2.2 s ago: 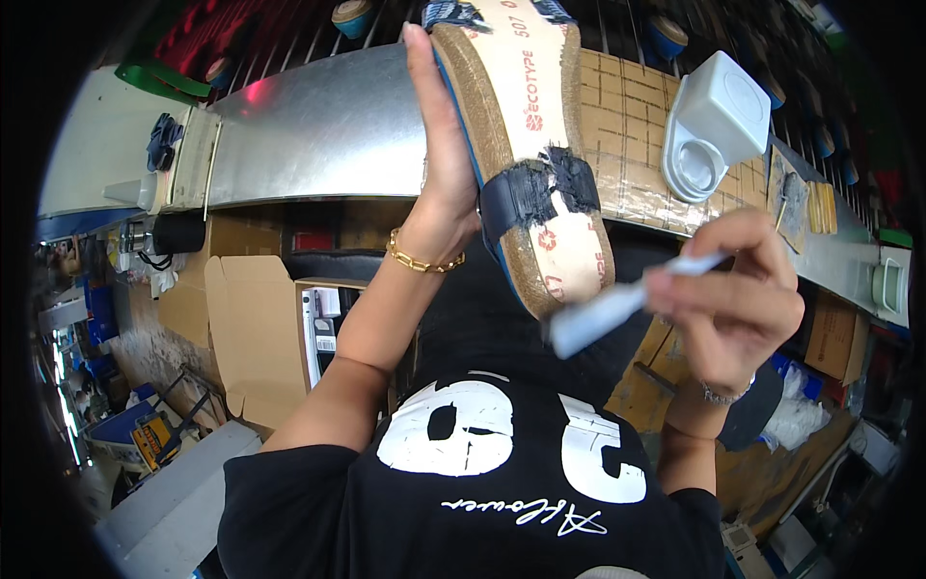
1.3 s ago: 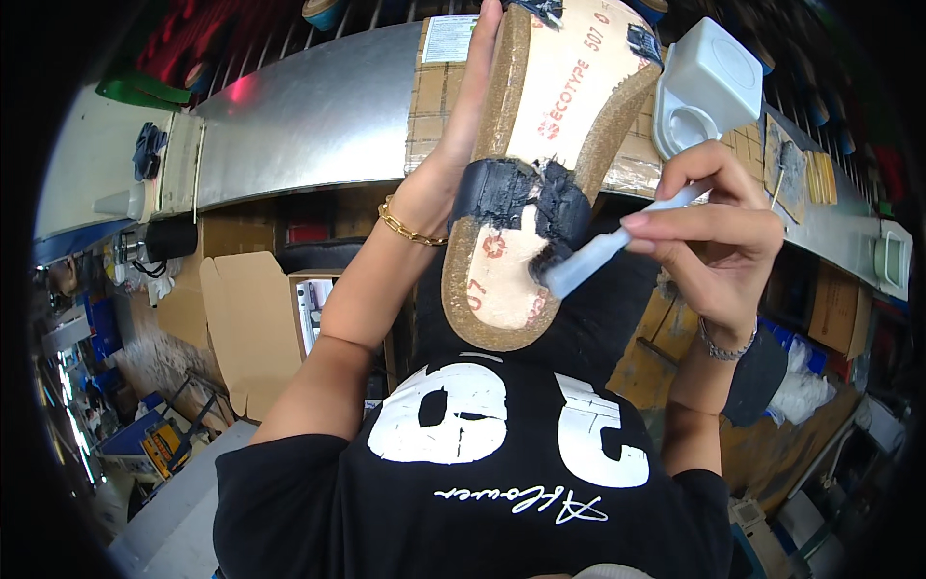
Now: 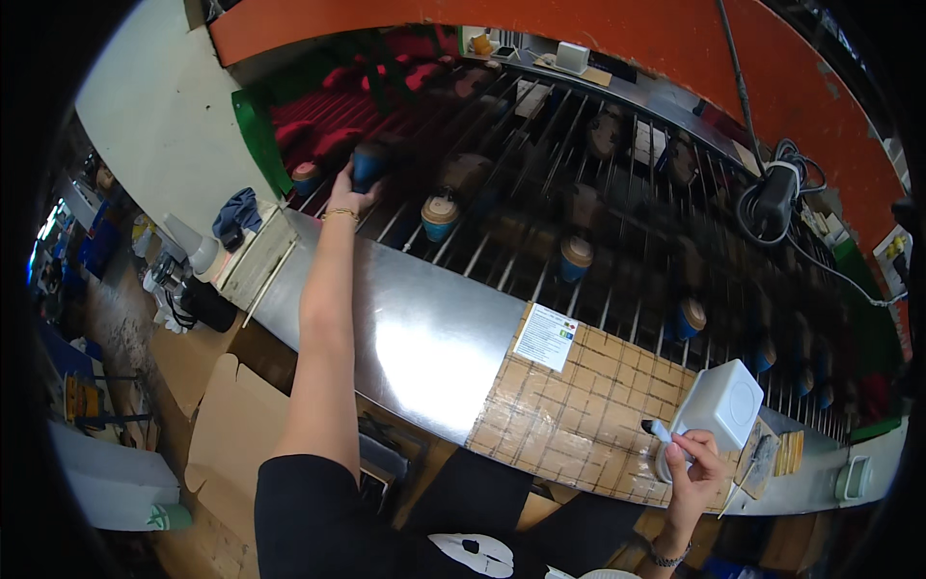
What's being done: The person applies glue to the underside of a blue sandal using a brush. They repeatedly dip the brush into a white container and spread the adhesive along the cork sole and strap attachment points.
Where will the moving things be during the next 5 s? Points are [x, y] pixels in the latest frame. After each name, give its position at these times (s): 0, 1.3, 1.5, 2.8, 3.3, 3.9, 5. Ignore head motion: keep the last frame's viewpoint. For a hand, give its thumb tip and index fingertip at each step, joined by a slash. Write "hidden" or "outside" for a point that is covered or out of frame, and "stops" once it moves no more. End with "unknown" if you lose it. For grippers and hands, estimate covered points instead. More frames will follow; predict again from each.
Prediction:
white-handled glue brush: [667, 437] [698, 460] [695, 464] [713, 511] [731, 490] [705, 512] outside
blue cork-soled sandal: [368, 162] hidden hidden [401, 241] stops
teal cork-soled sandal: [447, 203] [418, 312] [439, 291] [613, 496] [612, 490] [623, 481] [614, 489]
left hand: [352, 158]/[374, 164] [356, 365]/[404, 299] [360, 402]/[407, 321] [602, 489]/[602, 426] [608, 487]/[614, 428] [612, 481]/[634, 458] [626, 482]/[630, 435]
right hand: [665, 447]/[671, 436] [705, 474]/[709, 468] [705, 473]/[709, 468] [722, 514]/[735, 508] [723, 511]/[734, 496] [713, 521]/[729, 512] outside

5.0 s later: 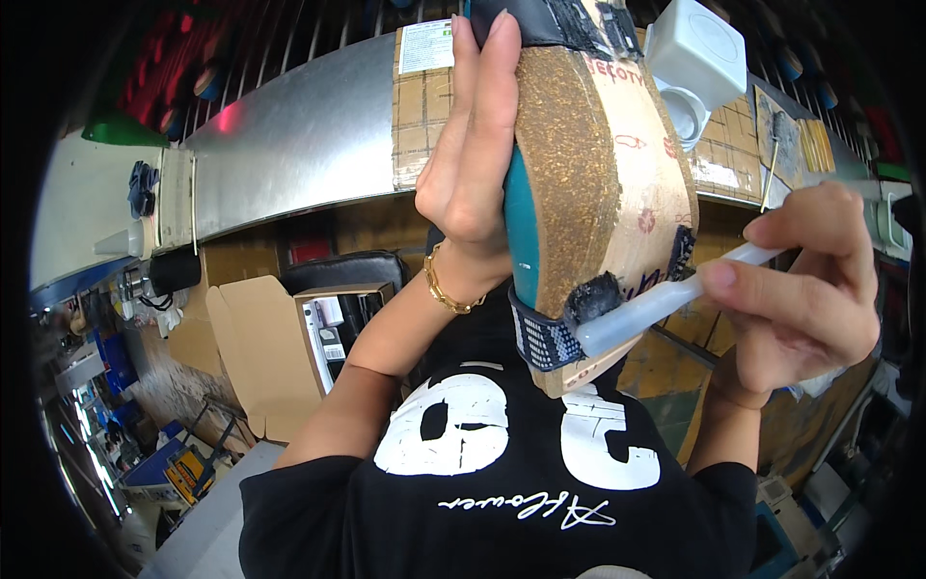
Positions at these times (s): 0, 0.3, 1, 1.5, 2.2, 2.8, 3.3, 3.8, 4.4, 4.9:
white-handled glue brush: [677, 294] [754, 129] [663, 173] [642, 220] [609, 252] [634, 248] [747, 179] [697, 136] [697, 139] [724, 129]
teal cork-soled sandal: [596, 174] [593, 163] [555, 132] [537, 119] [532, 129] [512, 175] [453, 113] [468, 150] [599, 178] [635, 182]
left hand: [572, 123]/[502, 34] [589, 124]/[506, 31] [565, 106]/[453, 6] [541, 98]/[422, 11] [509, 104]/[466, 28] [522, 126]/[530, 69] [410, 165]/[445, 95] [370, 89]/[522, 76] [512, 78]/[616, 106] [548, 129]/[623, 165]
right hand: [694, 318]/[715, 282] [751, 144]/[751, 107] [683, 189]/[692, 153] [653, 254]/[664, 210] [614, 290]/[613, 270] [631, 264]/[643, 228] [732, 177]/[733, 152] [715, 141]/[716, 144] [717, 147]/[732, 125] [737, 141]/[752, 115]

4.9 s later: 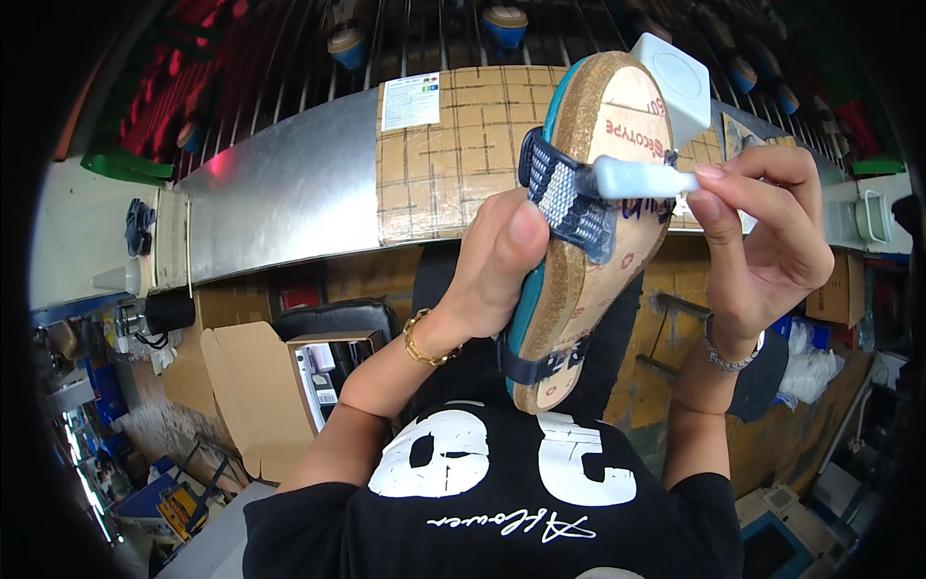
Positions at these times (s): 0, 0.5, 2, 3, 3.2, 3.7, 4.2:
white-handled glue brush: [674, 181] [640, 154] [601, 282] [561, 338] [588, 286] [576, 361] [589, 335]
teal cork-soled sandal: [593, 239] [571, 236] [536, 234] [461, 204] [476, 188] [496, 207] [525, 226]
left hand: [506, 207]/[588, 219] [461, 144]/[593, 150] [389, 102]/[510, 92] [290, 143]/[386, 62] [297, 129]/[388, 74] [395, 75]/[496, 79] [443, 65]/[538, 88]
right hand: [688, 190]/[700, 165] [662, 179]/[663, 151] [625, 286]/[619, 250] [595, 345]/[599, 305] [613, 327]/[612, 290] [603, 328]/[588, 316] [598, 312]/[596, 292]

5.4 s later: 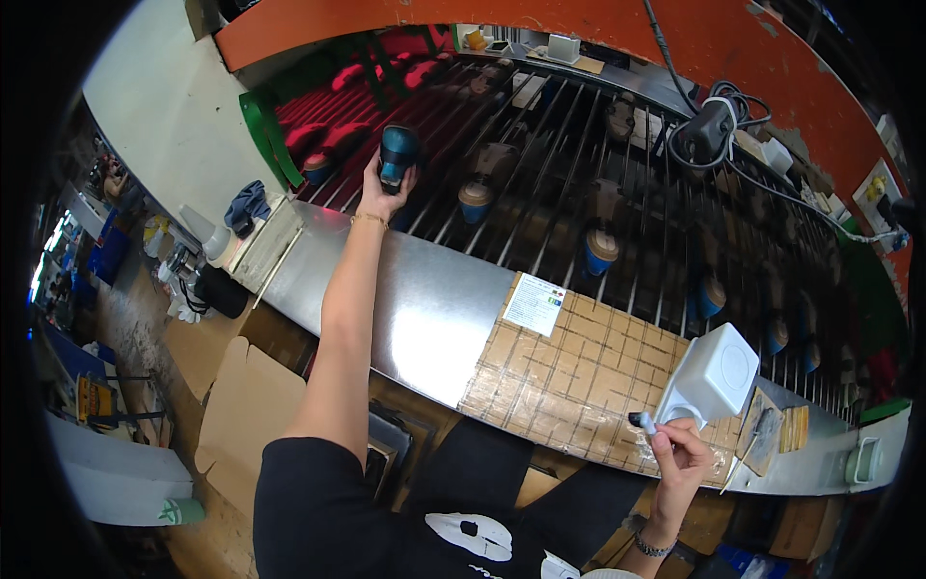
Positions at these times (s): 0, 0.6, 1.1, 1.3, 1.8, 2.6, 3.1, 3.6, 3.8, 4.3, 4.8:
white-handled glue brush: [651, 428] [642, 427] [696, 439] [695, 434] [691, 440] [704, 449] [704, 474] [703, 460] [675, 484] [682, 487] [639, 538]
teal cork-soled sandal: [396, 153] [383, 185] stops
blue cork-soled sandal: [482, 188] [463, 177] [452, 275] [477, 339] [493, 428] [622, 479] [624, 484] [622, 471] [618, 466] [622, 467] [607, 469]
left hand: [373, 149]/[405, 159] [485, 199]/[468, 148] [370, 260]/[464, 256] [425, 373]/[477, 320] [576, 435]/[526, 336] [611, 450]/[626, 421] [608, 455]/[631, 434] [602, 444]/[612, 405] [609, 447]/[615, 402] [606, 434]/[610, 399] [614, 423]/[614, 373]
right hand: [653, 436]/[657, 427] [640, 439]/[641, 422] [704, 457]/[711, 444] [702, 448]/[708, 438] [699, 449]/[693, 449] [713, 459]/[728, 449] [717, 479]/[728, 467] [707, 475]/[717, 460] [689, 492]/[701, 476] [694, 492]/[708, 478] [642, 543]/[661, 527]

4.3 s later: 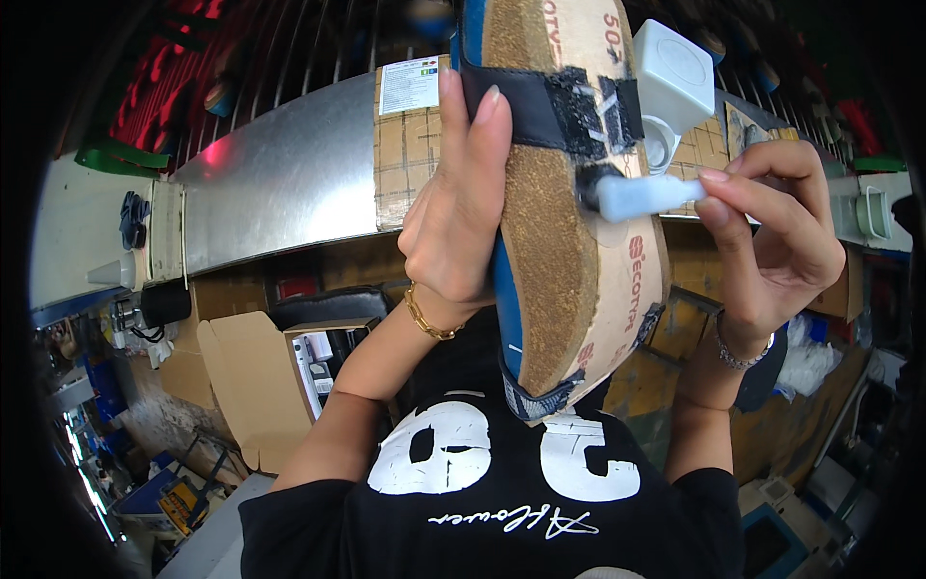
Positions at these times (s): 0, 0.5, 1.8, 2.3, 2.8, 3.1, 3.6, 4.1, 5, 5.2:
white-handled glue brush: [673, 193] [647, 294] [619, 337] [564, 352] [569, 336] [576, 328] [609, 322] [693, 151] [669, 156] [635, 149]
blue cork-soled sandal: [572, 195] [555, 209] [528, 200] [512, 166] [503, 175] [495, 200] [484, 223] [456, 150] [554, 209] [581, 214]
left hand: [522, 158]/[466, 88] [528, 141]/[457, 59] [496, 142]/[417, 59] [482, 131]/[398, 54] [480, 141]/[429, 75] [496, 161]/[462, 81] [477, 155]/[467, 91] [292, 173]/[403, 89] [467, 131]/[567, 136] [480, 154]/[591, 169]
right hand: [697, 199]/[707, 166] [657, 302]/[671, 267] [640, 310]/[645, 287] [605, 326]/[591, 314] [589, 334]/[577, 330] [599, 319]/[599, 300] [613, 297]/[621, 276] [705, 165]/[705, 153] [694, 170]/[709, 144] [663, 170]/[673, 141]

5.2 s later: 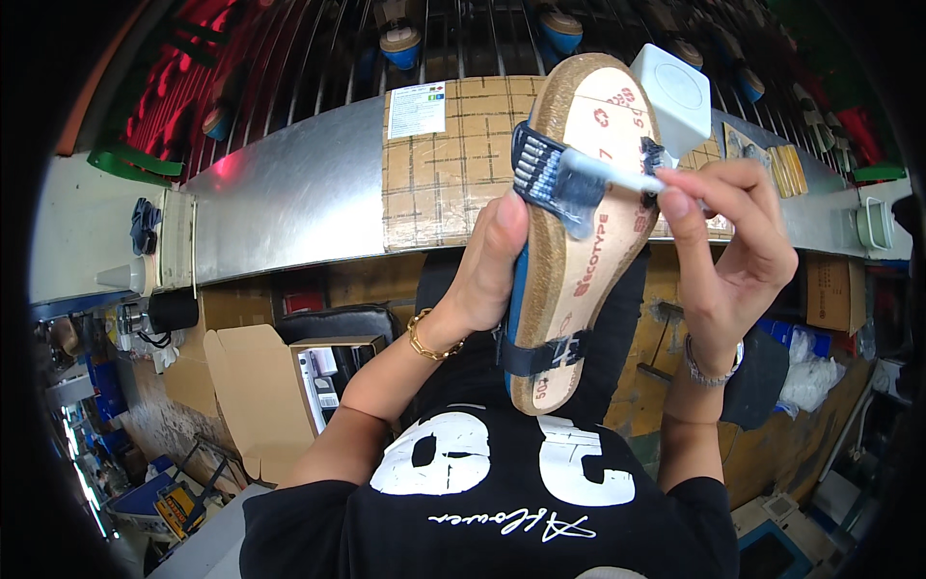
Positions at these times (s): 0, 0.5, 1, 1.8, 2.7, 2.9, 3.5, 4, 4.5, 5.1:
white-handled glue brush: [629, 178] [672, 193] [640, 155] [656, 175] [617, 286] [611, 308] [576, 322] [578, 363] [589, 354] [588, 353]
blue cork-soled sandal: [579, 239] [589, 239] [565, 234] [573, 241] [541, 252] [533, 248] [467, 209] [481, 203] [522, 228] [518, 233]
left hand: [486, 185]/[590, 195] [500, 233]/[587, 226] [448, 153]/[588, 161] [473, 163]/[591, 161] [392, 124]/[562, 107] [375, 129]/[537, 96] [281, 219]/[361, 103] [358, 121]/[481, 91] [410, 99]/[526, 98] [437, 100]/[541, 115]
right hand: [655, 198]/[664, 170] [697, 207]/[709, 179] [672, 181]/[674, 148] [675, 188]/[677, 158] [644, 290]/[632, 260] [637, 314]/[629, 281] [618, 322]/[611, 297] [610, 337]/[596, 319] [605, 327]/[594, 318] [601, 324]/[595, 305]

